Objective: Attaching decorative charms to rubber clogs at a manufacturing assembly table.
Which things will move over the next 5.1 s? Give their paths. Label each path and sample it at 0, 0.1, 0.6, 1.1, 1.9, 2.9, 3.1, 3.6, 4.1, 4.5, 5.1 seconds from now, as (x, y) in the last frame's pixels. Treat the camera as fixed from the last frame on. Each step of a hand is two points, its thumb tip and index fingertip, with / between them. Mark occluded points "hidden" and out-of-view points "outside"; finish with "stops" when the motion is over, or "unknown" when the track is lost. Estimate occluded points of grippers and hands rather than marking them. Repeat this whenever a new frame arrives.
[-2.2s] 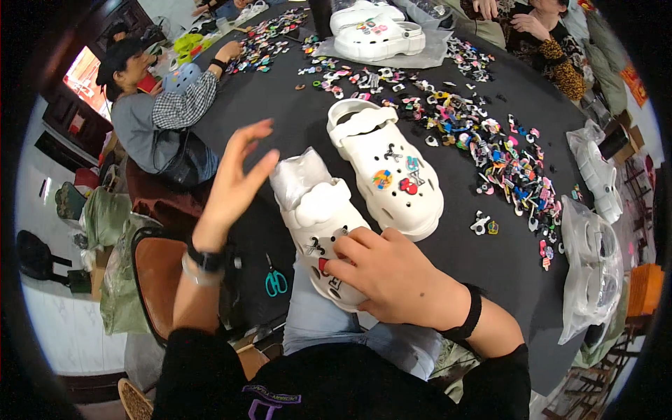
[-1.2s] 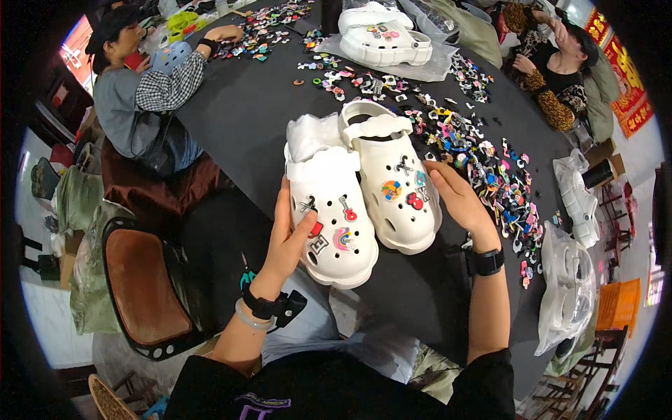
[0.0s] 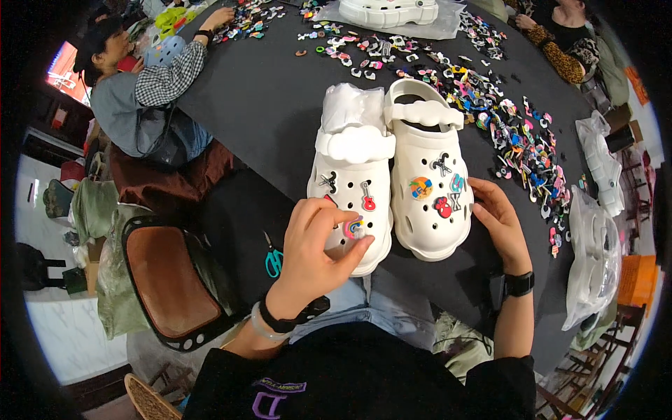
white clog with beach ball charm: (428, 173) (429, 172) (430, 175) (429, 176) (427, 170) (439, 161) stops
black and white letter E charm: hidden hidden hidden hidden (328, 219) (375, 255) (372, 254) (366, 252) (360, 258) (359, 258) (361, 252)
left hand: (359, 239)/(350, 218) (354, 229)/(348, 216) (343, 229)/(344, 206) (350, 241)/(343, 210) (358, 240)/(330, 210) (384, 282)/(361, 256) (364, 272)/(357, 251) (358, 266)/(368, 244) (352, 268)/(360, 248) (350, 266)/(355, 250) (351, 268)/(362, 243)
right hand: (474, 206)/(470, 181) (473, 206)/(469, 181) (468, 204)/(465, 179) (464, 200)/(461, 177) (470, 192)/(466, 174) (393, 269)/(393, 241) (390, 269)/(390, 235) (386, 269)/(387, 240) (381, 273)/(382, 246) stops

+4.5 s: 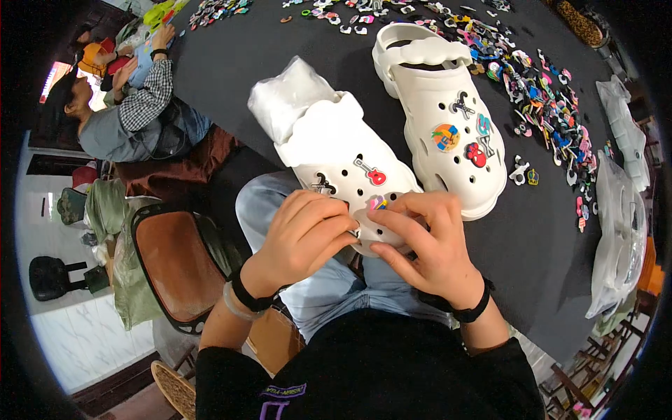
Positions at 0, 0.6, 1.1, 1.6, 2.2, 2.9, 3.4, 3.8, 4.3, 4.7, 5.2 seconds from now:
white clog with plastic stuffing and rainbow charm: (336, 155) (335, 154) (338, 156) (341, 149) (339, 151) (338, 149) (340, 191) (333, 187) (332, 189) (336, 185) (341, 180)
black and white letter E charm: (355, 231) (358, 223) (363, 219) (366, 205) (360, 214) (359, 230) (369, 235) (377, 239) (387, 244) (388, 238) (412, 234)
left hand: (347, 240)/(348, 222) (349, 242)/(357, 214) (353, 230)/(357, 209) (357, 219)/(355, 204) (365, 244)/(347, 214) (370, 246)/(338, 215) (361, 271)/(343, 248) (363, 295)/(349, 247) (349, 297)/(355, 252) (373, 285)/(367, 262) (379, 283)/(372, 259)
right hand: (380, 246)/(377, 215) (379, 245)/(376, 212) (384, 240)/(380, 207) (372, 250)/(380, 193) (376, 244)/(375, 198) (375, 242)/(362, 218) (377, 256)/(375, 235) (373, 257)/(373, 234) (380, 251)/(386, 232) (385, 252)/(389, 228) (400, 246)/(404, 211)

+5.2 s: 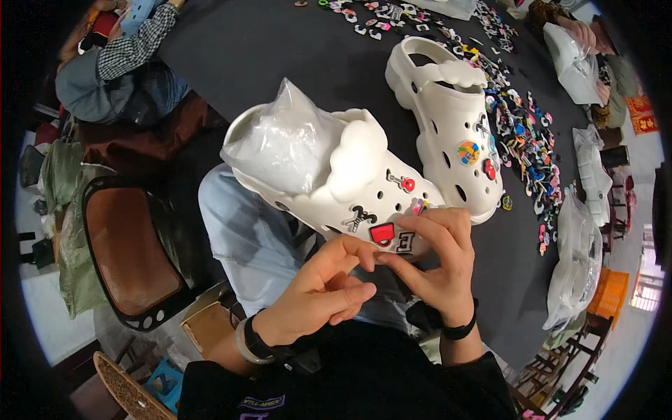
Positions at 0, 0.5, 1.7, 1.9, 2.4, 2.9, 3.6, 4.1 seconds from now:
white clog with plastic stuffing and rainbow charm: (341, 178) (343, 172) (344, 160) (345, 156) (346, 168) (344, 177) (349, 157) (347, 133)
black and white letter E charm: (405, 243) (406, 234) (417, 198) (412, 202) (400, 212) (387, 222) (397, 220) (368, 195)
left hand: (371, 288)/(365, 264) (369, 282)/(350, 268) (380, 280)/(388, 233) (384, 276)/(377, 253) (364, 270)/(344, 256) (352, 282)/(347, 240) (384, 253)/(374, 225) (357, 219)/(331, 182)
right hand: (389, 253)/(404, 220) (393, 247)/(403, 218) (411, 202)/(426, 197) (415, 193)/(429, 188) (393, 231)/(410, 220) (461, 287)/(457, 282) (362, 295)/(355, 281) (332, 266)/(325, 247)

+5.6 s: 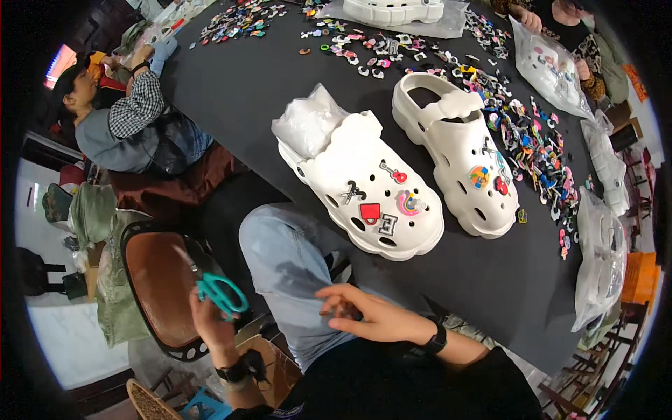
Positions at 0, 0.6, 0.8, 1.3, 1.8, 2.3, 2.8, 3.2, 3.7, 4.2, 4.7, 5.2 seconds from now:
white clog with plastic stuffing and rainbow charm: (362, 181) (362, 181) (359, 182) (360, 178) (378, 211) (385, 231) (415, 251) (418, 250) (414, 248) stops
teal-handled scissors: (210, 286) (423, 313) (424, 318) (427, 327) (438, 325) (458, 309) (498, 322) (482, 327) (469, 325) (471, 327) (517, 319) (526, 295)
black and white letter E charm: (387, 224) (387, 224) (381, 225) (375, 216) (414, 239) (434, 254) (465, 264) (466, 261) (464, 261) (465, 259) (468, 257) (462, 260)
left hand: (207, 295)/(206, 288) (342, 282)/(333, 249) (313, 191)/(301, 155) (332, 190)/(329, 149) (383, 232)/(383, 205) (398, 248)/(405, 218) (430, 256)/(437, 230) (438, 248)/(447, 230) (439, 251)/(444, 230) (440, 246)/(443, 228) (444, 245)/(452, 232) (439, 257)/(445, 235)
right hand: (337, 330)/(323, 303) (410, 326)/(402, 296) (424, 340)/(406, 284) (427, 344)/(407, 292) (446, 350)/(421, 287) (451, 331)/(465, 278) (487, 348)/(506, 274) (478, 359)/(475, 314) (464, 359)/(458, 320) (469, 361)/(459, 325) (539, 332)/(490, 299) (517, 316)/(516, 293)

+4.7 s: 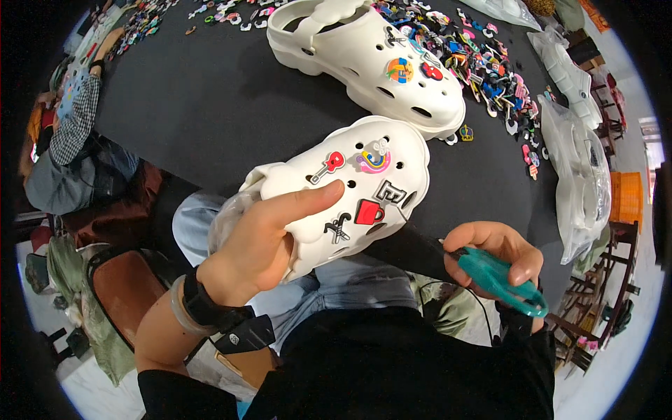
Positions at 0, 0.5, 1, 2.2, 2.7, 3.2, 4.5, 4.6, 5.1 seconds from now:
white clog with plastic stuffing and rainbow charm: (331, 196) (329, 197) (329, 193) (345, 199) (341, 202) (342, 200) (348, 193) stops
teal-handled scissors: (478, 266) (487, 230) (426, 220) (430, 246) (441, 250) (483, 244) (496, 235) (513, 222) (487, 248)
black and white letter E charm: (391, 194) (386, 199) (380, 197) (414, 223) (416, 228) (412, 215) (406, 218) (409, 216) (412, 219)
left hand: (337, 186)/(359, 167) (336, 202)/(354, 173) (326, 207)/(343, 172) (372, 214)/(380, 181) (374, 239)/(378, 193) (372, 200)/(388, 169) (358, 208)/(364, 179) (361, 209)/(368, 177) (358, 217)/(370, 182)
right hand: (514, 281)/(436, 243) (480, 260)/(472, 230) (390, 223)/(406, 191) (413, 241)/(411, 228) (410, 247)/(409, 236) (498, 247)/(516, 181) (501, 233)/(495, 189) (507, 228)/(507, 186) (487, 265)/(483, 229)

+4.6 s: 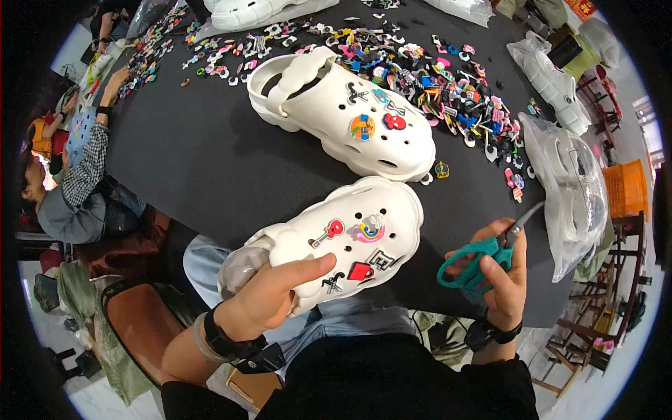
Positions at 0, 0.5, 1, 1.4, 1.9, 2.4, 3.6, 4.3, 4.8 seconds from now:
white clog with plastic stuffing and rainbow charm: (326, 244) (325, 246) (322, 250) (323, 252) (326, 262) (333, 276) (328, 265) stops
teal-handled scissors: (488, 254) (462, 281) (450, 280) (457, 287) (440, 305) (433, 307) (421, 284) (439, 275) (432, 259)
black and white letter E charm: (381, 260) (383, 264) (380, 271) (378, 276) (377, 276) hidden (374, 259) (381, 254) (394, 262)
left hand: (333, 260)/(346, 227) (330, 267)/(347, 231) (332, 278)/(348, 229) (337, 293)/(343, 235) (348, 326)/(331, 253) (371, 343)/(353, 284) (364, 317)/(360, 284) (368, 310)/(360, 278) (371, 320)/(345, 267)
right hand: (480, 262)/(483, 218) (465, 297)/(455, 266) (473, 299)/(446, 271) (463, 318)/(442, 297) (445, 340)/(428, 314) (423, 339)/(417, 314) (407, 310)/(396, 286) (427, 314)/(411, 279) (483, 285)/(439, 254)

